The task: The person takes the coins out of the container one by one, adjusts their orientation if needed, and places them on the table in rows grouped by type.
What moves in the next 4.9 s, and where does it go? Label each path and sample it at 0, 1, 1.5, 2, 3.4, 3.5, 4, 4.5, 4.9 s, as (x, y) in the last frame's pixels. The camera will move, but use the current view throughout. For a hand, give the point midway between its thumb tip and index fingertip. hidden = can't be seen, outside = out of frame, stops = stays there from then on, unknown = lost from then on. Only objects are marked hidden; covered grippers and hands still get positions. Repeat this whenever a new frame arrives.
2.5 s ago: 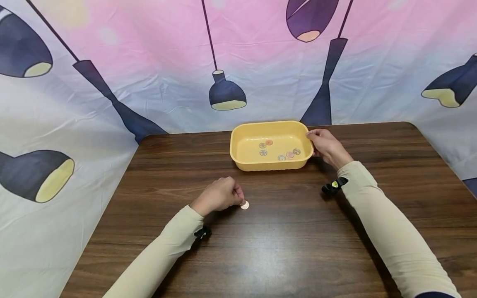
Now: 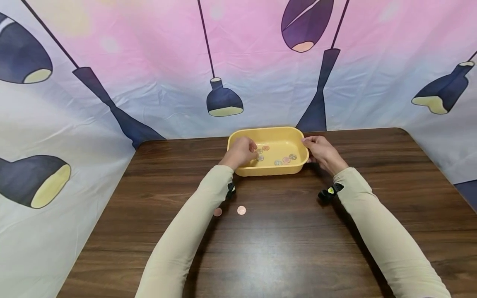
gold coin: (260, 157) (260, 158) (261, 158) (262, 158) (232, 171) (233, 174) (240, 184) stops
left hand: (253, 154) (254, 159) (254, 160) (256, 157) (223, 171) (224, 175) (231, 183) stops

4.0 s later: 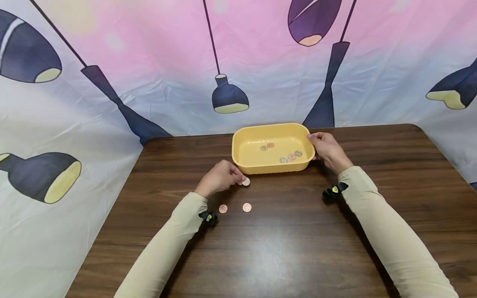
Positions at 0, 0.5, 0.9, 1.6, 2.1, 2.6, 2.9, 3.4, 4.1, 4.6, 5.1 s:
left hand: (236, 181) (238, 183) (238, 183) (238, 183) (238, 180) (239, 177) (240, 170) (267, 150) (277, 157) stops

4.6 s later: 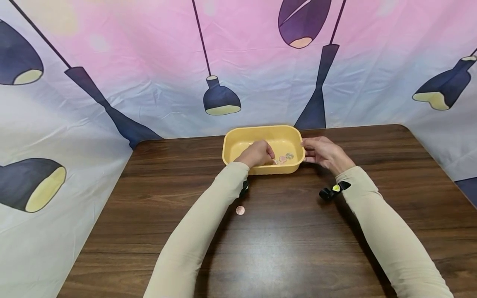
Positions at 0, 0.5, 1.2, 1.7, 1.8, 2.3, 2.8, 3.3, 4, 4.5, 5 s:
gold coin: (274, 161) (269, 158) (263, 153) (258, 172) (260, 176) (262, 185) stops
left hand: (269, 163) (268, 160) (259, 152) (251, 171) (252, 175) (252, 185) (250, 186) (252, 185) (253, 186) (251, 149) (256, 140)

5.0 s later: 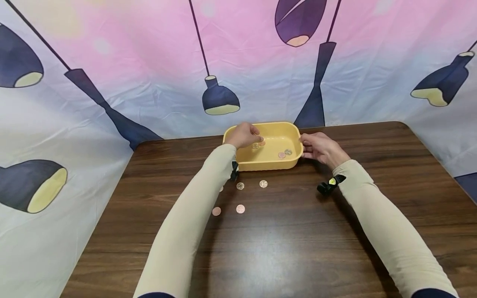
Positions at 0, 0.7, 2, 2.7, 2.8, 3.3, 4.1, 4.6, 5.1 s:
copper coin: (262, 143) (262, 143) (261, 141) (261, 190) (263, 196) (264, 209) stops
left hand: (255, 139) (256, 144) (254, 140) (252, 188) (253, 193) (251, 207) stops

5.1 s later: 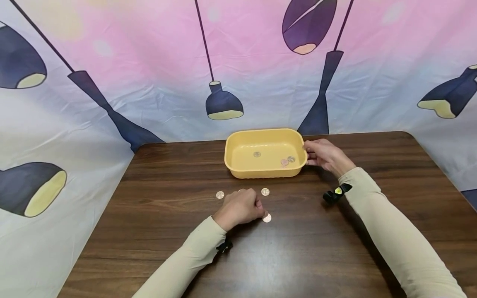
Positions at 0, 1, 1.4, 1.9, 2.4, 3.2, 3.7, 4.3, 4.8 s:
gold coin: (257, 154) (257, 155) (257, 155) (257, 154) (258, 154) (266, 150) (284, 172) (287, 183) (291, 191)
left hand: (252, 216) (252, 151) (250, 156) (252, 157) (252, 155) (263, 150) (276, 171) (278, 182) (282, 190)

